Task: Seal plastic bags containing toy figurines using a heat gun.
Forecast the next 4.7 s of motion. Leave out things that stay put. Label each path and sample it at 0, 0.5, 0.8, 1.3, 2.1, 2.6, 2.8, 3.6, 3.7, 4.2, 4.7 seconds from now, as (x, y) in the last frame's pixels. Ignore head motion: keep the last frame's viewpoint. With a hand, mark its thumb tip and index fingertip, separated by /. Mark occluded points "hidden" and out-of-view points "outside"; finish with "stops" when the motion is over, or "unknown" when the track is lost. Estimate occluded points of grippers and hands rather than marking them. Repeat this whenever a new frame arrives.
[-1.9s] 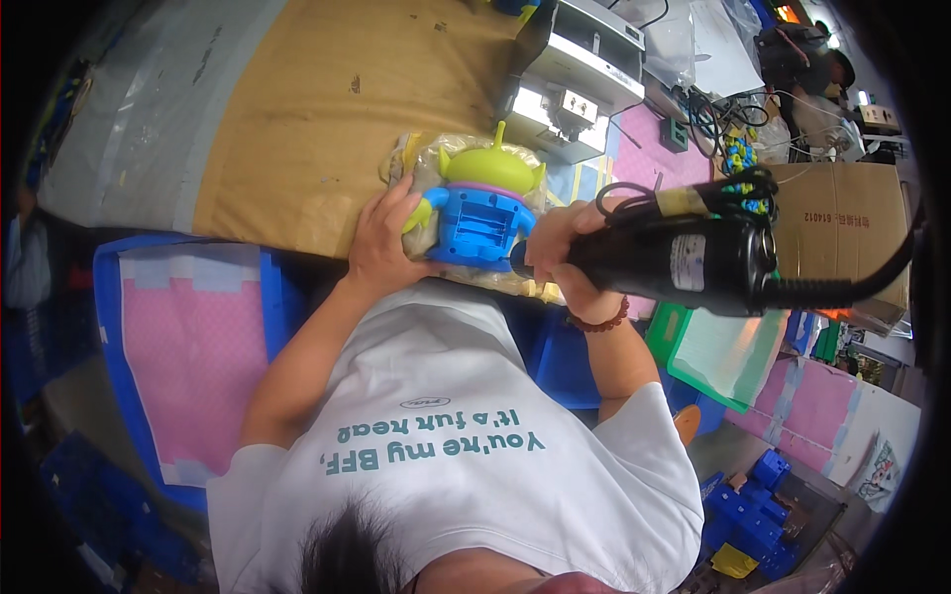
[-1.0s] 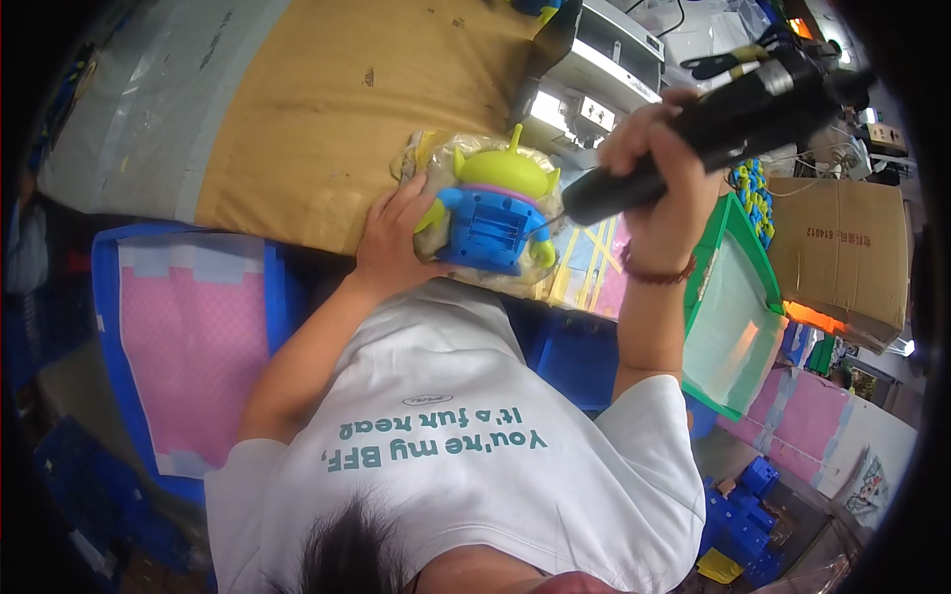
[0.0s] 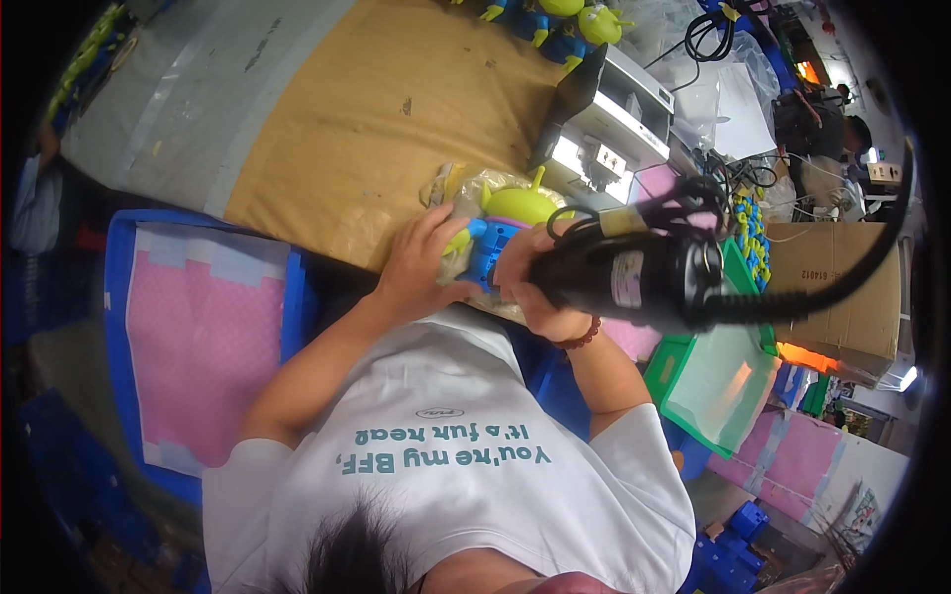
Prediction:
black electric screwdriver: (624, 279) (748, 290) (701, 283) (687, 284) (657, 261) (650, 249) (654, 246) (661, 231) stops
green and blue alien toy: (508, 232) (508, 249) (484, 128) (551, 51) (555, 59) stops
pink padded divider sheet: (205, 349) (205, 349) (205, 349) (205, 349) (194, 356) (168, 387) (72, 337) hidden outside outside outside
left hand: (472, 285)/(464, 227) (465, 227)/(470, 238) (419, 128)/(439, 125) (551, 86)/(526, 78) (273, 386)/(244, 351) (196, 409)/(181, 383) unknown
right hand: (504, 277)/(499, 236) (756, 286)/(764, 251) (698, 275)/(700, 258) (677, 278)/(682, 264) (654, 249)/(654, 233) (649, 236)/(647, 226) (653, 234)/(650, 221) (655, 221)/(659, 217) (651, 216)/(655, 213) (645, 215)/(652, 214) (651, 219)/(659, 209)

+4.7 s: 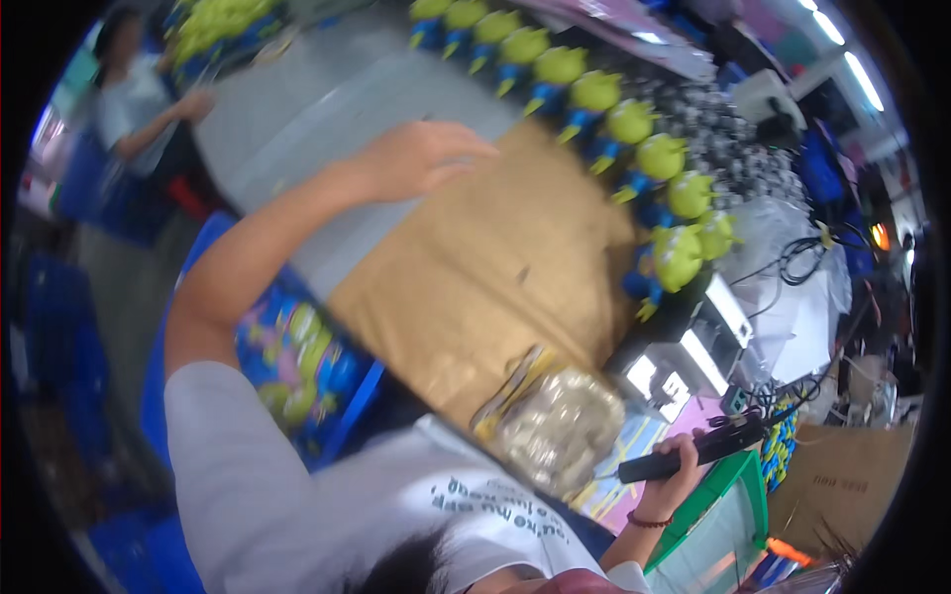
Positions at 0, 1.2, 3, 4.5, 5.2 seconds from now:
black electric screwdriver: (691, 451) (683, 474) (726, 474) (712, 491) (711, 458)
green and blue alien toy: hidden (302, 354) (569, 425) stops
left hand: (461, 170)/(486, 150) (333, 367)/(271, 327) (566, 468)/(595, 461) (561, 478)/(583, 468) (555, 481)/(564, 475)
right hand: (687, 444)/(698, 432) (690, 464)/(690, 449) (711, 462)/(738, 419) (686, 483)/(721, 457) (694, 446)/(742, 386)

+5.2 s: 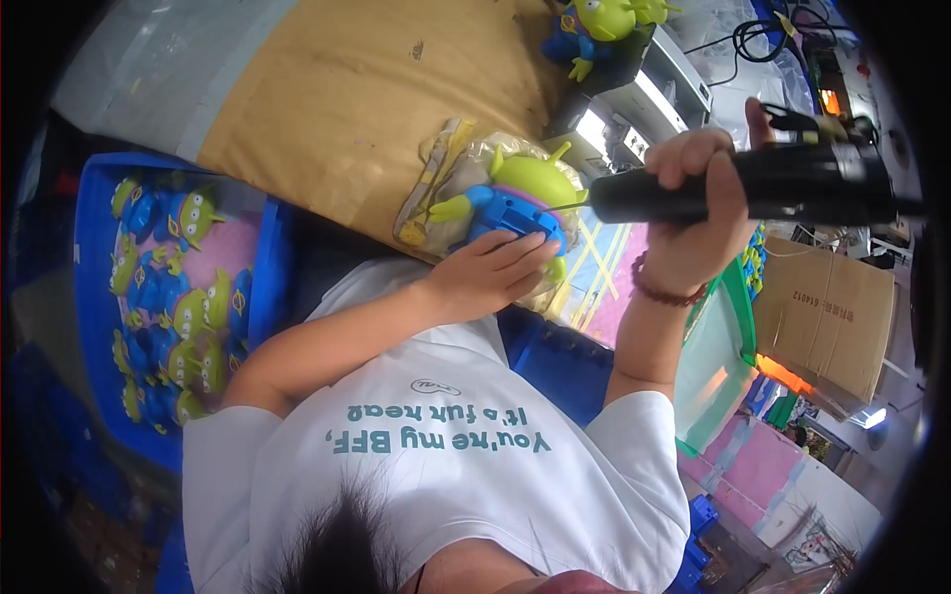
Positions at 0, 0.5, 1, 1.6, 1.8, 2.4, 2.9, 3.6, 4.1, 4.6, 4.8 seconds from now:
black electric screwdriver: (736, 189) (662, 220) (644, 208) (769, 237) (778, 166) (735, 274) (685, 352) (681, 332) (780, 149) (750, 233) (707, 273)
left hand: (520, 282)/(529, 272) (523, 285)/(535, 268) (522, 290)/(538, 271) (516, 283)/(544, 263) (508, 270)/(545, 217) (512, 264)/(549, 212) (510, 264)/(546, 214) (498, 268)/(547, 217) (464, 259)/(493, 186) stops
right hand: (714, 159)/(744, 99) (562, 198)/(596, 141) (555, 219)/(602, 151) (731, 204)/(761, 169) (748, 127)/(764, 123) (681, 258)/(712, 207) (579, 330)/(621, 301) (556, 303)/(585, 277) (738, 118)/(749, 113) (688, 217)/(713, 161) (592, 253)/(658, 193)

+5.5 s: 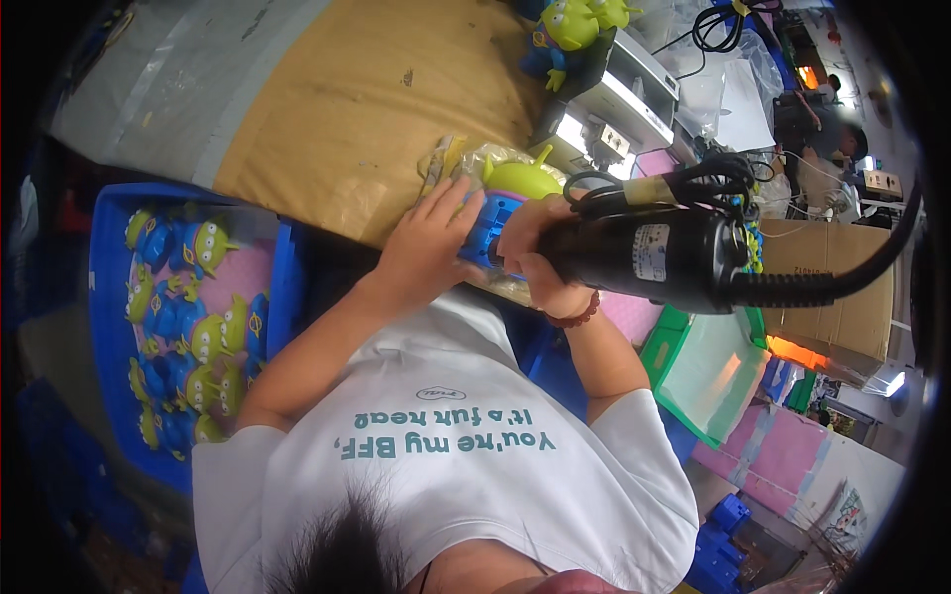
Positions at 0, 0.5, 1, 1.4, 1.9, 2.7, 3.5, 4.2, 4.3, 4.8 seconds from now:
black electric screwdriver: (632, 255) (739, 251) (685, 243) (685, 255) (661, 230) (665, 259) (722, 109) (730, 188) (722, 192) (684, 232)
green and blue alien toy: (508, 212) (512, 217) (440, 24) outside (512, 17) stops
green and blue alien toy: (198, 247) (198, 247) (198, 247) (198, 247) (198, 247) (201, 246) (505, 218) (519, 208) stops
left hand: (469, 260)/(479, 194) (483, 214)/(463, 206) (403, 58)/(410, 62) (519, 36)/(491, 31) (229, 231)/(219, 212) (193, 266)/(202, 220) (471, 235)/(514, 224) (509, 270)/(541, 255) (511, 263)/(542, 250) (513, 272)/(540, 256)
right hand: (502, 257)/(527, 205) (693, 268)/(704, 205) (685, 233)/(683, 218) (679, 246)/(680, 232) (663, 217)/(658, 204) (664, 244)/(666, 230) (691, 91)/(699, 83) (676, 177)/(699, 132) (653, 180)/(688, 136) (600, 229)/(629, 206)

